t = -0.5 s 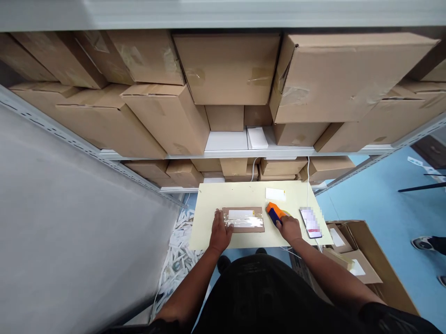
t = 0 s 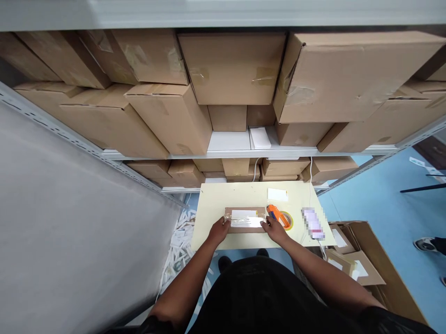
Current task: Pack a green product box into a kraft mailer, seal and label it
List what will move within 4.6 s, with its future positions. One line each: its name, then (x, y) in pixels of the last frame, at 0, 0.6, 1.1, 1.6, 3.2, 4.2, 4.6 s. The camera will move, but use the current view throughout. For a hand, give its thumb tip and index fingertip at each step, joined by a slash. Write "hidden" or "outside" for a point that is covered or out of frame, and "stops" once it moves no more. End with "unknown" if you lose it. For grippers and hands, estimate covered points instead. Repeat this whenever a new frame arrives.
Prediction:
small kraft mailer box: (246, 220) (246, 220) (246, 219) (246, 219) (246, 219) (244, 217) (239, 207)
orange and blue tape dispenser: (279, 217) (279, 217) (279, 217) (279, 217) (274, 257) (269, 246) (261, 209)
left hand: (229, 219)/(229, 220) (235, 243)/(229, 227) (232, 231)/(230, 225) (230, 228)/(228, 221) (266, 216)/(266, 215) (228, 237)/(240, 216) (248, 229)/(241, 207)
right hand: (264, 221)/(264, 222) (264, 239)/(263, 226) (262, 231)/(263, 228) (270, 225)/(271, 222) (280, 247)/(270, 257) (273, 236)/(265, 241) (264, 200)/(261, 206)

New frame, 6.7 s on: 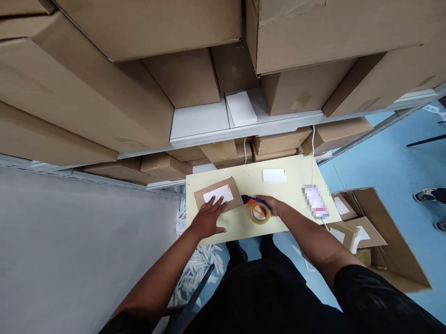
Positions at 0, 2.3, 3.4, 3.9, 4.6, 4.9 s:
small kraft mailer box: (218, 197) (227, 198) (232, 195) stops
orange and blue tape dispenser: (259, 209) (254, 229) (257, 194) (270, 223) (250, 241) (249, 242)
left hand: (223, 228)/(227, 202) (244, 220)/(233, 200) (237, 224)/(232, 201) (235, 217)/(231, 197) (239, 218)/(233, 198) (239, 218)/(233, 198)
right hand: (256, 197)/(254, 203) (259, 215)/(250, 221) (261, 187)/(253, 192) (272, 210)/(266, 215) (256, 227)/(249, 230) unknown

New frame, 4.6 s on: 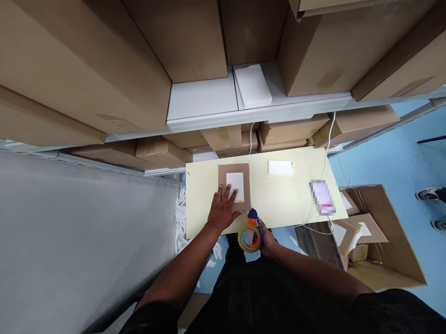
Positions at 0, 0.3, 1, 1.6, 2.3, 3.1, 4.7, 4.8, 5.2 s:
small kraft mailer box: (234, 187) (234, 187) (236, 185) (236, 187) (236, 190) (240, 193) (247, 200) stops
orange and blue tape dispenser: (251, 233) (249, 234) (245, 235) (279, 208) (196, 98) (197, 91) stops
left hand: (241, 211)/(236, 190) (241, 211)/(236, 189) (243, 211)/(237, 189) (242, 212)/(237, 191) (244, 215)/(238, 193) (223, 197)/(218, 196) (213, 207)/(214, 210) (221, 202)/(223, 203) (265, 176)/(266, 178)

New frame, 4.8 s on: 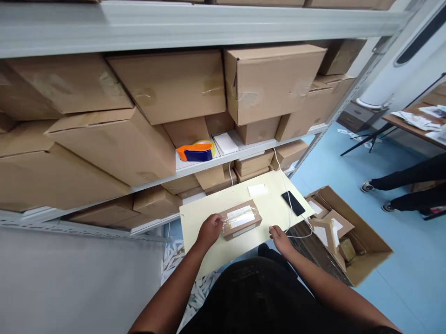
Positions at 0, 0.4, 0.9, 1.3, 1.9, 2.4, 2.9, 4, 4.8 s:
left hand: (222, 219)/(224, 221) (249, 196)/(250, 197) (252, 191)/(253, 193) (252, 192)/(252, 194) (250, 189)/(251, 192) (251, 188)/(252, 190) (250, 192)/(252, 194) (262, 181)/(261, 187) (258, 185)/(257, 187)
right hand: (271, 227)/(269, 233) (278, 214)/(279, 222) (282, 208)/(283, 215) (277, 205)/(279, 212) (278, 205)/(279, 212) (273, 201)/(274, 206) (266, 187)/(266, 189) (263, 189)/(264, 192) (264, 191)/(266, 189)

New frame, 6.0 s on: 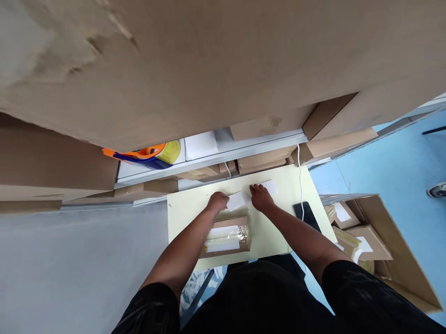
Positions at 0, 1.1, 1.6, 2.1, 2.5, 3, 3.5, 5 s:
white shipping label with yellow corner: (236, 200) (181, 263) (163, 305) outside outside outside outside (142, 318)
left hand: (231, 198)/(228, 199) (151, 299)/(166, 279) outside/(150, 325) outside outside outside outside (132, 316)/(151, 281)
right hand: (255, 196)/(251, 186) (183, 261)/(194, 245) (158, 321)/(175, 290) outside outside/(183, 321) outside/(174, 332) outside/(181, 332) (142, 311)/(153, 308)

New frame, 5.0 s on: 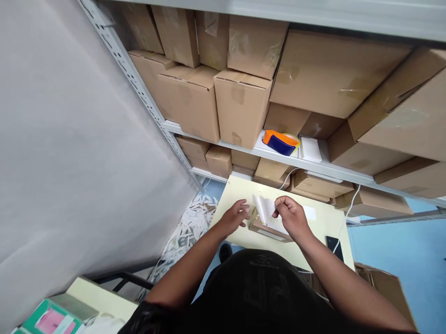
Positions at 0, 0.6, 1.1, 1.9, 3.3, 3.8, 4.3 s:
small kraft mailer box: (270, 225) (270, 225) (270, 225) (270, 225) (271, 220) (287, 214) (368, 252)
white shipping label with yellow corner: (266, 210) (267, 206) (266, 205) (279, 210) (274, 220) (290, 214) (377, 255)
translucent label backing paper: (252, 209) (214, 216) hidden hidden hidden hidden hidden
left hand: (250, 210)/(248, 204) (210, 217)/(207, 216) (235, 218)/(235, 209) (271, 209)/(268, 204) (263, 214)/(258, 212) (274, 203)/(272, 195) (351, 231)/(347, 217)
right hand: (275, 203)/(275, 208) (280, 203)/(279, 209) (275, 202)/(273, 208) (292, 221)/(288, 226) (287, 220)/(289, 226) (307, 225)/(305, 233) (412, 289)/(403, 286)

